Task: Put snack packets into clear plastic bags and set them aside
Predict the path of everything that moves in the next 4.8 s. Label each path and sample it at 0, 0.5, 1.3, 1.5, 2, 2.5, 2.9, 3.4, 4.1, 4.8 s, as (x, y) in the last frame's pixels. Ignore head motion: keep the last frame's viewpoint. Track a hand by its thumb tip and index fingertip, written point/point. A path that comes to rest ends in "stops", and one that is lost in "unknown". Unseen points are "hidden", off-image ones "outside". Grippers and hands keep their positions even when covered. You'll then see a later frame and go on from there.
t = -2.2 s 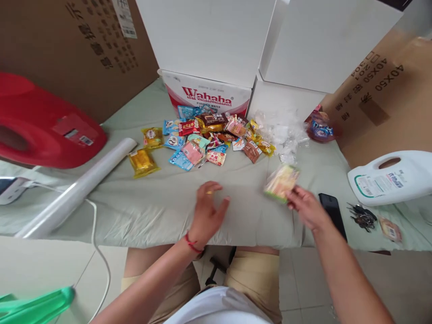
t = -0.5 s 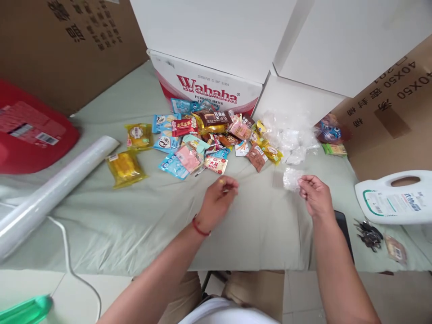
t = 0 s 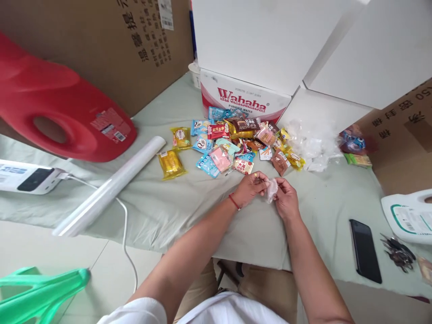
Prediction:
clear plastic wrap piece: (271, 189) (271, 183) (275, 185) (268, 187) (278, 184) (269, 183) (283, 191) (271, 191) (276, 197) (287, 225)
left hand: (274, 185)/(267, 183) (266, 172)/(259, 173) (266, 170)/(257, 166) (275, 184)/(265, 186) (262, 175)/(255, 173) (259, 174)/(254, 173) (258, 170)/(253, 172) (258, 177)/(254, 178) (264, 174)/(257, 175) (259, 172)/(252, 173)
right hand: (273, 183)/(273, 182) (289, 180)/(287, 184) (276, 186)/(274, 186) (270, 188)/(273, 189) (294, 181)/(295, 184) (280, 182)/(281, 181) (321, 203)/(323, 205) (280, 189)/(280, 183) (291, 210)/(287, 208) (309, 285)/(303, 270)

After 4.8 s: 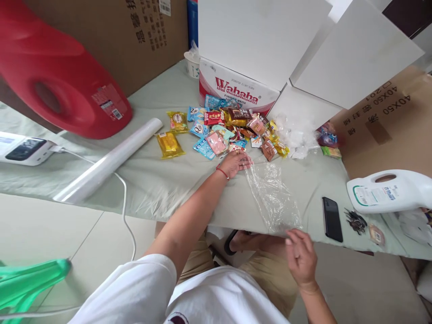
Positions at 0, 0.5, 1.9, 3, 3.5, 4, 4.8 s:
clear plastic wrap piece: (273, 196) (268, 184) (260, 197) (256, 195) (255, 201) (259, 196) (253, 199)
brown snack packet: (269, 150) (269, 150) (269, 150) (267, 150) (267, 170) (286, 173) (292, 167)
mint green snack packet: (223, 133) (223, 133) (223, 133) (223, 133) (223, 133) (223, 133) (240, 130)
left hand: (251, 154)/(245, 155) (251, 154)/(246, 156) (250, 172)/(251, 165) (249, 171)/(249, 161) stops
right hand: (289, 240)/(284, 229) (271, 203)/(269, 202) (274, 175)/(274, 176) (264, 154)/(270, 149) (270, 178)/(267, 162) (285, 179)/(288, 169) (248, 134)/(248, 134)

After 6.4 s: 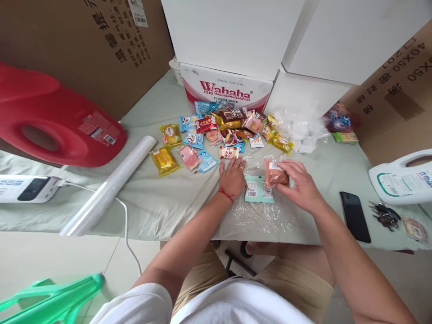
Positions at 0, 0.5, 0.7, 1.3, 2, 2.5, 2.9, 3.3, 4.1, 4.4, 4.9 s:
clear plastic wrap piece: (263, 205) (262, 205) (261, 204) (258, 199) (254, 198) (260, 196) (260, 197) (264, 200) (262, 201) (263, 203) (265, 203)
brown snack packet: (276, 175) (255, 188) (255, 189) (254, 188) (254, 188) (255, 188) (255, 188) (256, 188) (259, 190) (262, 190) (264, 192)
mint green snack packet: (257, 189) (257, 189) (257, 189) (259, 183) (259, 185) (262, 186) (262, 186) (262, 187) (263, 196) (266, 196) (268, 198)
left hand: (241, 172)/(247, 161) (241, 172)/(247, 161) (240, 170)/(246, 160) (245, 166)/(240, 144) (241, 162)/(241, 162) (247, 167)/(236, 150) (240, 180)/(237, 171) (241, 181)/(236, 176) (253, 205)/(263, 194) (255, 197)/(260, 184) (256, 194)/(258, 200)
right hand: (274, 182)/(274, 163) (256, 200)/(249, 178) (257, 200)/(249, 178) (257, 200)/(250, 187) (259, 198)/(249, 185) (259, 200)/(250, 186) (261, 200)/(251, 186) (261, 200)/(251, 188) (276, 190)/(277, 172) (277, 193)/(266, 194) (260, 230)/(263, 211)

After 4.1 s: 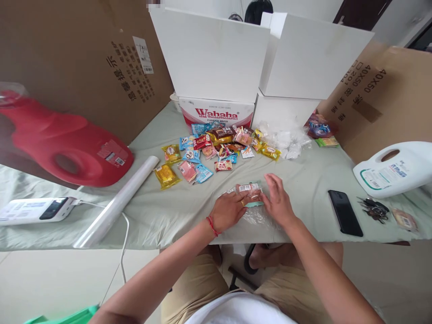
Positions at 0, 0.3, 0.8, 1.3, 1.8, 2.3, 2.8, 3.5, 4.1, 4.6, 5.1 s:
clear plastic wrap piece: (253, 203) (256, 206) (257, 206) (254, 198) (249, 192) (248, 192) (252, 192) (264, 192) (261, 192) (260, 188) (260, 196)
brown snack packet: (250, 194) (253, 194) (254, 195) (250, 192) (245, 192) (246, 192) (247, 193) (254, 191) (255, 193) (262, 194) hidden
mint green snack packet: (252, 197) (255, 197) (255, 198) (252, 194) (248, 195) (248, 195) (250, 196) (256, 194) (257, 195) (260, 186) (260, 196)
left hand: (246, 209)/(255, 198) (247, 202)/(252, 189) (247, 197)/(250, 204) (246, 194)/(246, 203) (231, 198)/(228, 187) (222, 187)/(219, 186) (236, 186)/(229, 189) (247, 192)/(249, 186) (250, 192)/(242, 188) (259, 197)/(259, 193) (255, 213)/(253, 210)
right hand: (265, 192)/(263, 175) (266, 195)/(258, 198) (254, 232)/(256, 213) (254, 197)/(247, 196) (247, 188)/(246, 190) (244, 188)/(248, 190) (244, 189)/(247, 190) (254, 183)/(253, 180) (271, 189)/(272, 180) (266, 198)/(263, 197) (262, 201)/(259, 198)

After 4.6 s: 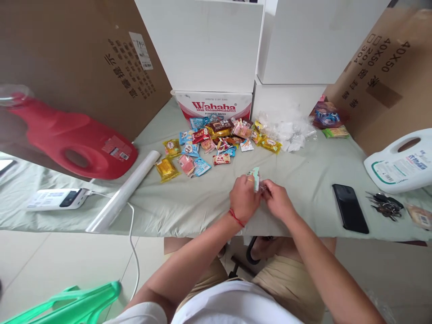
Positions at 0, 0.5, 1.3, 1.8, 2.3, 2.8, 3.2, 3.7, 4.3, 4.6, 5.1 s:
clear plastic wrap piece: (255, 181) (253, 189) (335, 161) (342, 138) (342, 136) stops
mint green snack packet: (254, 179) (253, 189) (335, 160) (343, 138) (342, 135) stops
clear plastic wrap piece: hidden hidden (295, 143) (295, 143) (295, 143) (295, 143) (297, 145) (246, 171) (252, 178) (249, 178) (250, 182)
left hand: (255, 190)/(255, 186) (248, 206)/(247, 203) (219, 197)/(219, 193) (184, 217)/(185, 206) (187, 211)/(185, 207) (208, 187)/(208, 180) (239, 166)/(240, 168) (249, 175)/(247, 176) (235, 166)/(237, 171) (240, 169)/(240, 173) (245, 177)/(246, 177)
right hand: (262, 192)/(259, 191) (256, 195)/(254, 191) (334, 165)/(341, 167) (342, 133)/(344, 133) unknown

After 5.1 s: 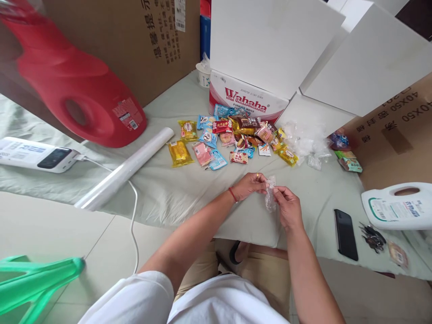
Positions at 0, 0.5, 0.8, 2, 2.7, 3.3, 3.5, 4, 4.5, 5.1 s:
clear plastic wrap piece: (271, 193) (281, 197) (287, 200) (280, 196) (278, 189) (274, 185) (275, 180) (269, 168) (275, 179) (287, 197)
left hand: (271, 187)/(266, 185) (269, 181)/(261, 181) (269, 182)/(262, 184) (264, 192)/(267, 177) (261, 185)/(264, 178) (254, 167)/(245, 162) (243, 162)/(233, 156) (252, 183)/(252, 180) (268, 165)/(260, 158) (262, 171)/(262, 188)
right hand: (274, 189)/(273, 190) (301, 192)/(301, 198) (311, 195)/(311, 201) (309, 188)/(308, 193) (304, 185)/(303, 191) (304, 186)/(304, 191) (305, 185)/(307, 187) (271, 157)/(282, 141) (282, 175)/(281, 174) (284, 193)/(285, 194)

